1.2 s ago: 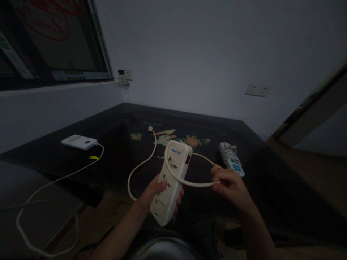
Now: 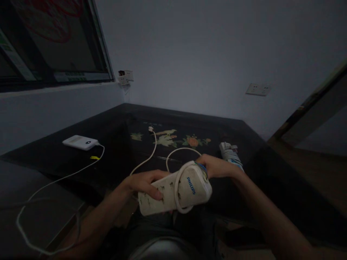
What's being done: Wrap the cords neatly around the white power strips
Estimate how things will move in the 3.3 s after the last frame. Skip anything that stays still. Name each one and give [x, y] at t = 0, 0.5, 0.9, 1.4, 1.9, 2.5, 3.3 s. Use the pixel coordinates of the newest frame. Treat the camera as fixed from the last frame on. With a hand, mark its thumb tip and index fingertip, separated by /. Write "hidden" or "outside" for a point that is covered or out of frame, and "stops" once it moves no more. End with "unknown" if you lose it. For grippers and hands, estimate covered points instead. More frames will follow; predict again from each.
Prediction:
white Philips power strip with cord: [172, 191] [170, 182] [172, 184] [172, 177] [164, 134] [156, 136] [154, 119]
left hand: [160, 198]/[179, 190] [170, 189]/[172, 185] [174, 189]/[178, 182] [176, 180]/[178, 164] [160, 146]/[161, 130] [161, 139]/[159, 127] [157, 122]/[158, 111]

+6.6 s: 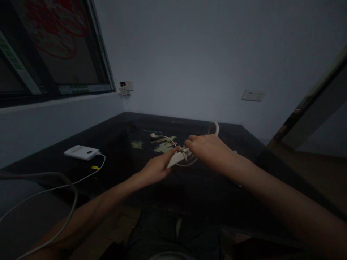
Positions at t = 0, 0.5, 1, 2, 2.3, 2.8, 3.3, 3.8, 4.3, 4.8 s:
white Philips power strip with cord: [179, 157] [158, 125] [155, 55] [170, 37] [177, 94] [178, 135] [176, 135] [174, 146] [173, 143] [177, 137]
left hand: [171, 168]/[179, 147] [145, 137]/[156, 117] [143, 83]/[147, 41] [184, 60]/[172, 25] [184, 107]/[180, 87] [180, 133]/[190, 130] [168, 130]/[187, 136] [170, 154]/[179, 139] [163, 148]/[178, 143] [154, 146]/[179, 145]
right hand: [194, 148]/[189, 150] [179, 152]/[178, 157] [162, 108]/[163, 111] unknown

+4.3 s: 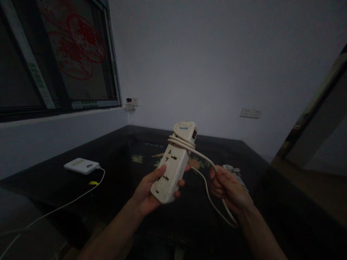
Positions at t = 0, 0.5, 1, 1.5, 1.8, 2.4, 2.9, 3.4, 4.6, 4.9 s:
white Philips power strip with cord: [175, 160] [180, 154] [181, 173] [181, 174] [173, 152] [172, 126] [172, 54] [180, 124] [174, 150] [173, 154]
left hand: [166, 165]/[180, 160] [159, 164]/[183, 164] [150, 184]/[171, 167] [171, 185]/[178, 174] [167, 163]/[169, 156] [159, 144]/[166, 128] [155, 111]/[154, 84] [175, 132]/[177, 128] [163, 152]/[179, 150] [161, 158]/[177, 154]
right hand: [215, 170]/[211, 178] [202, 180]/[205, 191] [193, 146]/[194, 150] [180, 146]/[182, 149] [183, 146]/[182, 153] [192, 147]/[193, 162] [221, 113]/[197, 106] [200, 129]/[198, 143] [206, 154]/[204, 168] [209, 160]/[207, 175]

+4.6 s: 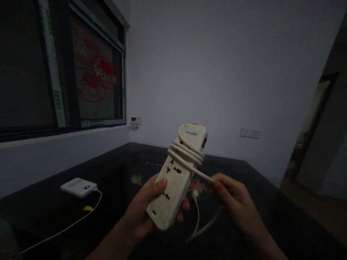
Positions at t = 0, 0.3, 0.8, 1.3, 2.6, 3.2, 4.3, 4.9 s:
white Philips power strip with cord: [178, 176] [177, 179] [174, 192] [203, 241] [176, 190] [173, 179] [203, 226] [180, 203]
left hand: [168, 178]/[183, 175] [167, 184]/[181, 180] [156, 200]/[179, 207] [163, 240]/[189, 238] [174, 195]/[175, 189] [169, 186]/[171, 180] [169, 234]/[187, 226] [177, 207]/[179, 200]
right hand: [209, 180]/[208, 195] [212, 186]/[212, 202] [216, 215]/[221, 240] [202, 184]/[205, 192] [183, 183]/[179, 179] [184, 192]/[184, 200] [182, 179]/[195, 176] [180, 183]/[185, 182]

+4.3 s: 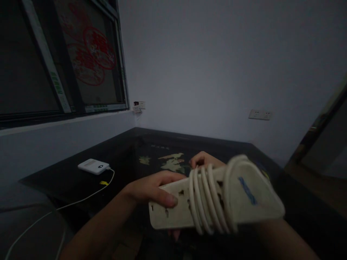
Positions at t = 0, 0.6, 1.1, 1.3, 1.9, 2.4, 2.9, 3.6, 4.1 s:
white Philips power strip with cord: [209, 199] [185, 180] [180, 154] [179, 154] [173, 156] [181, 161] [215, 220] [200, 195] [200, 185]
left hand: [177, 204]/[194, 198] [183, 183]/[185, 177] [175, 167]/[172, 158] [175, 167]/[170, 156] [170, 162]/[171, 154] [176, 167]/[180, 162] [195, 231]/[198, 208] [194, 202]/[195, 195] [198, 199]/[196, 186]
right hand: [188, 159]/[200, 156] [186, 163]/[190, 161] [188, 155]/[189, 158] [188, 162]/[188, 164] [198, 177]/[199, 188] [203, 183]/[203, 188] [196, 185]/[192, 182] [190, 197]/[185, 183] [191, 190]/[191, 176]

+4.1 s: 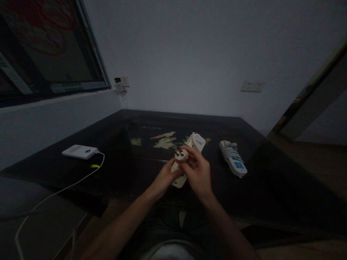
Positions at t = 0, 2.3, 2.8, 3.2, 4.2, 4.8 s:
white Philips power strip with cord: [188, 157] [171, 166] [175, 165] [175, 163] [179, 167] [186, 173]
right hand: [179, 162]/[179, 150] [188, 182]/[191, 180] [187, 186]/[192, 183] [187, 183]/[194, 175] [191, 181]/[199, 171] [187, 181]/[194, 164]

